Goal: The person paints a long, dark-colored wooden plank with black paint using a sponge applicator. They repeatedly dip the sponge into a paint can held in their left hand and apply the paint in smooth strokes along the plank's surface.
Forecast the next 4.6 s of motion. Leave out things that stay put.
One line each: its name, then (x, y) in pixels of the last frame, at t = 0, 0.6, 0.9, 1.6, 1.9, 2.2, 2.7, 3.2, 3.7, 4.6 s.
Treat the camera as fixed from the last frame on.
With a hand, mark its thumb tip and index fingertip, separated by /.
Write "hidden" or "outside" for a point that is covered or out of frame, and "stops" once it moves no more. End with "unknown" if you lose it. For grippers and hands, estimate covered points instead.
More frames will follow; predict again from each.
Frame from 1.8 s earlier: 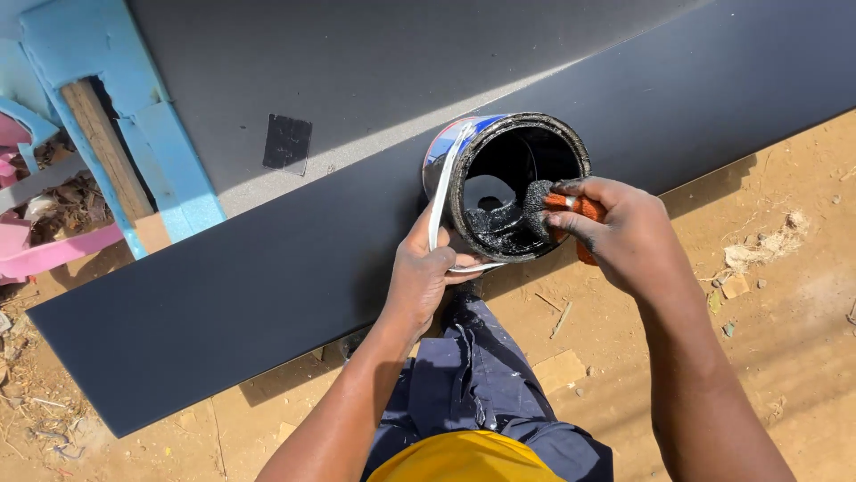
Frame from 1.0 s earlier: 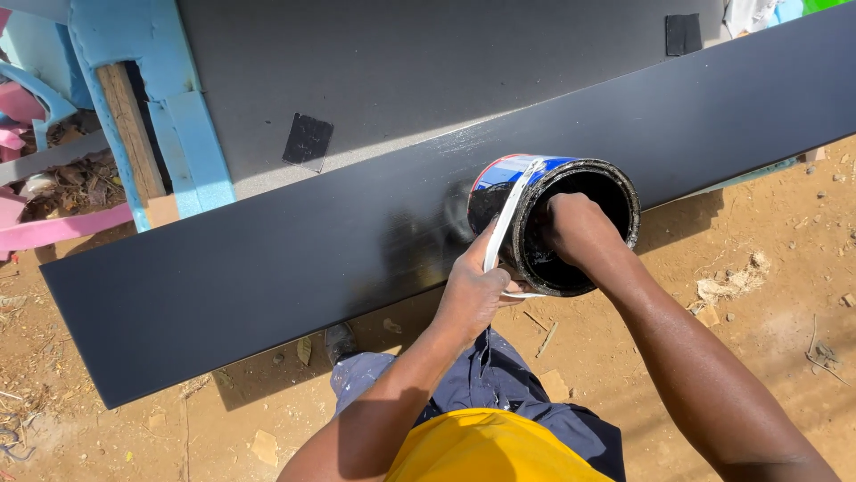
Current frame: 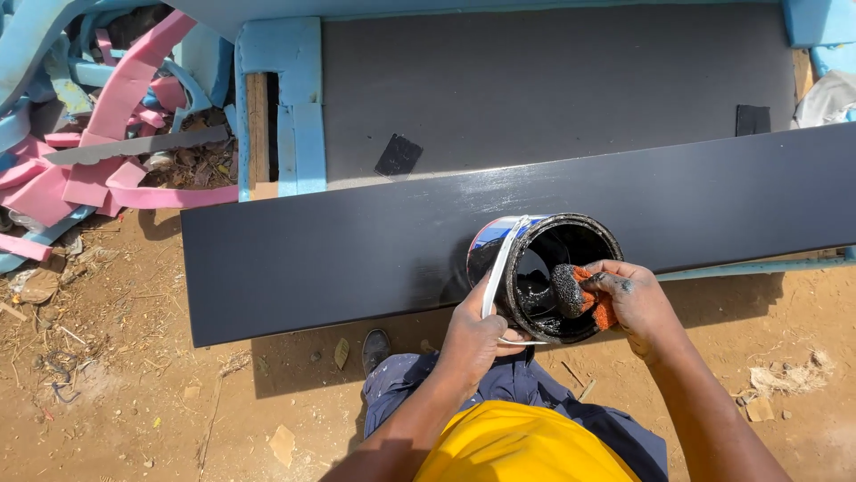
open can of black paint: (548, 277) (453, 338) (443, 387) (375, 457) (307, 468) (289, 471) outside outside outside outside
orange sponge applicator with blackened tip: (579, 292) (493, 366) (480, 411) outside outside (325, 471) outside outside outside outside
left hand: (504, 330)/(493, 267) (388, 379)/(405, 308) (377, 435)/(391, 354) outside/(325, 425) outside/(270, 429) outside/(257, 422) outside/(277, 439) outside/(291, 453) outside/(284, 458) outside/(327, 453)
right hand: (589, 282)/(578, 274) (502, 364)/(501, 345) (488, 408)/(490, 388) outside/(444, 481) outside (336, 468)/(337, 458) outside (380, 472)/(382, 480) outside outside/(409, 481)

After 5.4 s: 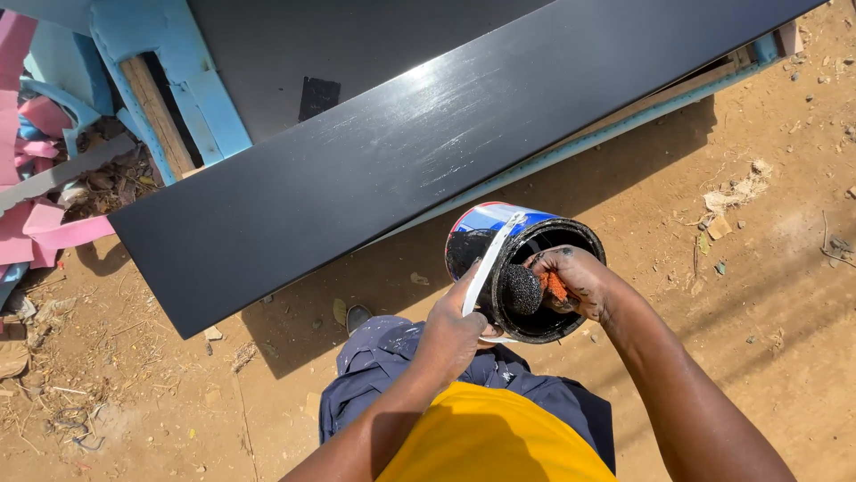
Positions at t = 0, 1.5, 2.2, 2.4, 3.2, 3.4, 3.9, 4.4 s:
open can of black paint: (528, 272) (417, 66) (359, 78) (350, 77) (400, 29) (399, 20) (382, 23) (404, 24)
orange sponge applicator with blackened tip: (531, 288) (535, 123) (484, 144) (509, 114) (656, 50) (607, 81) (384, 194) (619, 68)
left hand: (476, 322)/(481, 262) (404, 135)/(367, 86) (334, 149)/(308, 100) (323, 151)/(296, 98) (388, 92)/(362, 45) (384, 80)/(357, 41) (349, 90)/(334, 47) (385, 77)/(364, 35)
right hand: (536, 271)/(526, 269) (536, 116)/(539, 112) (480, 150)/(487, 146) (508, 115)/(512, 111) (654, 52)/(667, 40) (606, 79)/(609, 79) (381, 204)/(383, 199) (624, 67)/(624, 63)

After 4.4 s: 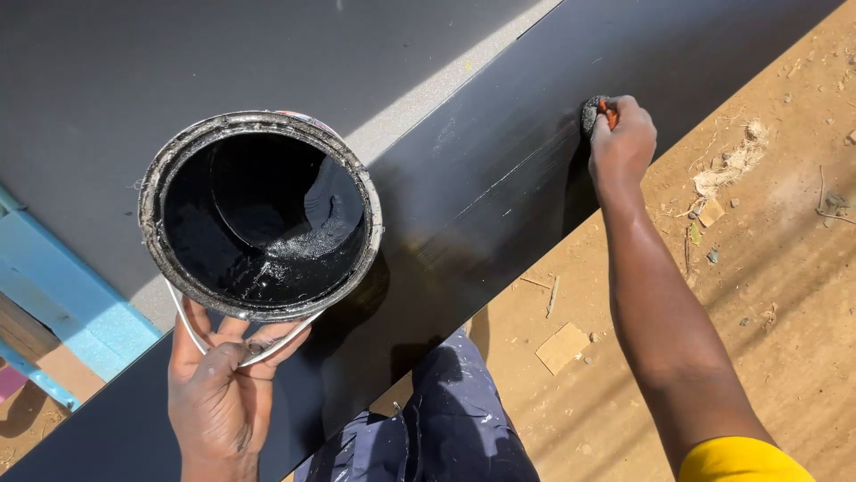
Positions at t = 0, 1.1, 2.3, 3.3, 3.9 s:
open can of black paint: (261, 217) (253, 225) (203, 272) (430, 181) (270, 248)
orange sponge applicator with blackened tip: (599, 115) (427, 232) hidden (574, 176) (529, 105)
left hand: (248, 350)/(197, 260) (216, 362)/(179, 269) (157, 422)/(123, 318) (400, 283)/(348, 215) (266, 392)/(201, 302)
right hand: (607, 115)/(605, 107) (431, 240)/(433, 240) (341, 281)/(354, 281) (581, 178)/(583, 177) (538, 100)/(540, 102)

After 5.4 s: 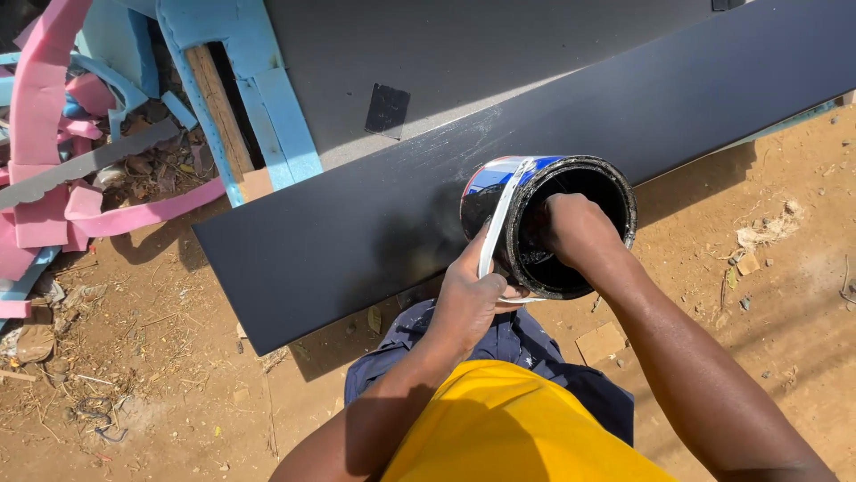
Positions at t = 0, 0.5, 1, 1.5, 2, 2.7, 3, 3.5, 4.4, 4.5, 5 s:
open can of black paint: (551, 225) (541, 228) (552, 218) (573, 196) (573, 134) (627, 98) (612, 84) (541, 143) (608, 142) (676, 104) (652, 112)
orange sponge applicator with blackened tip: hidden (562, 239) (568, 249) (560, 236) (635, 173) (768, 93) (700, 118) (717, 111) (746, 100) (786, 91) (766, 151)
left hand: (505, 286)/(490, 216) (501, 287)/(493, 216) (510, 274)/(505, 205) (523, 253)/(518, 188) (535, 183)/(517, 134) (626, 102)/(568, 102) (603, 119)/(570, 83) (515, 198)/(486, 147) (592, 170)/(559, 135) (662, 125)/(640, 91) (639, 142)/(618, 108)
right hand: (549, 232)/(546, 232) (573, 231)/(560, 217) (579, 237)/(564, 222) (567, 225)/(556, 218) (637, 163)/(638, 165) (763, 96)/(788, 83) (700, 119)/(706, 121) (505, 212)/(510, 214) (749, 103)/(756, 101) (787, 95)/(801, 90) (768, 149)/(773, 153)

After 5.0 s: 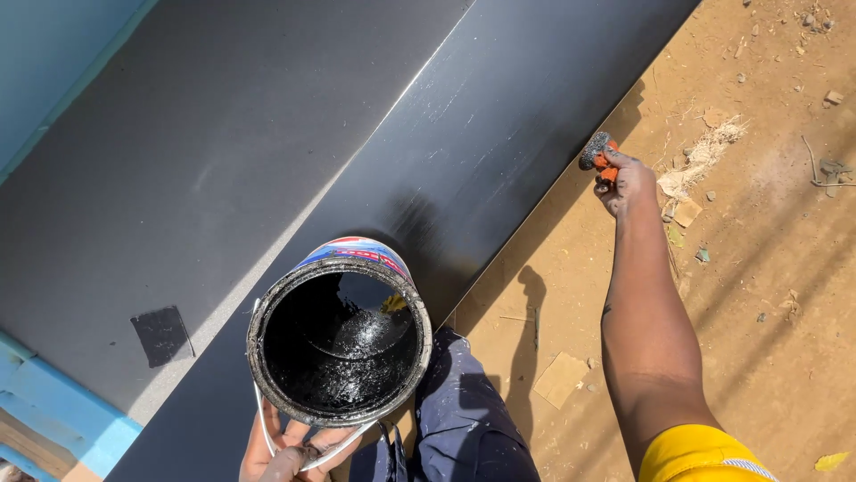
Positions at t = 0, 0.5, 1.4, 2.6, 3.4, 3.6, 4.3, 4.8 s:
open can of black paint: (340, 336) outside outside outside outside outside outside outside
orange sponge applicator with blackened tip: (601, 157) (424, 331) outside outside outside outside outside outside
left hand: (300, 448)/(276, 385) outside outside outside outside outside outside outside
right hand: (602, 152)/(608, 155) (422, 331)/(428, 326) outside outside outside outside outside outside

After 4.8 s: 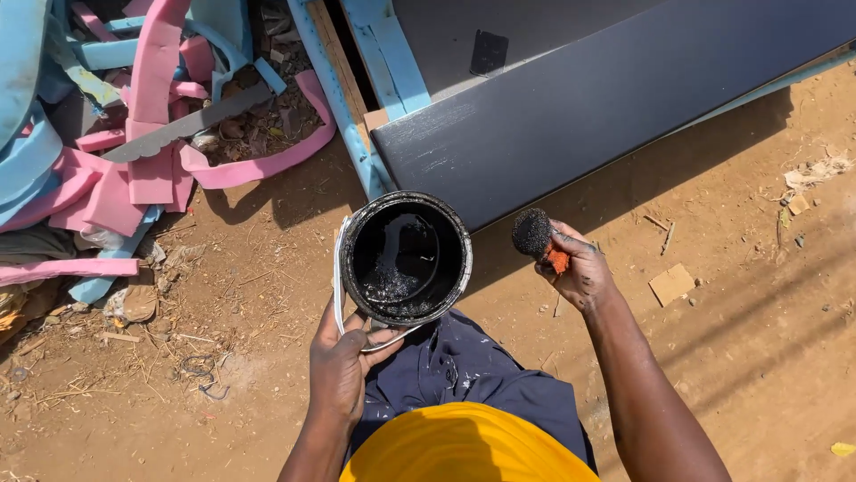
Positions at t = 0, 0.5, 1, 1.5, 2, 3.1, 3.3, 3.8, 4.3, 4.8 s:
open can of black paint: (405, 260) (350, 250) (333, 228) (440, 110) (474, 77) (463, 75) (471, 71) (456, 71) (453, 81) (448, 68)
orange sponge applicator with blackened tip: (539, 241) (469, 222) (497, 211) (546, 191) (550, 184) (619, 144) (551, 168) (411, 238) (598, 141) (478, 185)
left hand: (369, 333)/(348, 278) (332, 317)/(303, 275) (299, 295)/(270, 248) (398, 180)/(384, 121) (422, 124)/(408, 76) (402, 120)/(412, 61) (404, 116)/(414, 61) (381, 116)/(394, 61) (391, 114)/(396, 65) (382, 113)/(389, 58)
right hand: (550, 236)/(544, 223) (468, 229)/(474, 225) (496, 213)/(499, 207) (549, 195)/(551, 192) (548, 186)/(550, 188) (618, 142)/(625, 142) (550, 172)/(556, 173) (405, 244)/(410, 247) (602, 142)/(608, 138) (473, 189)/(480, 191)

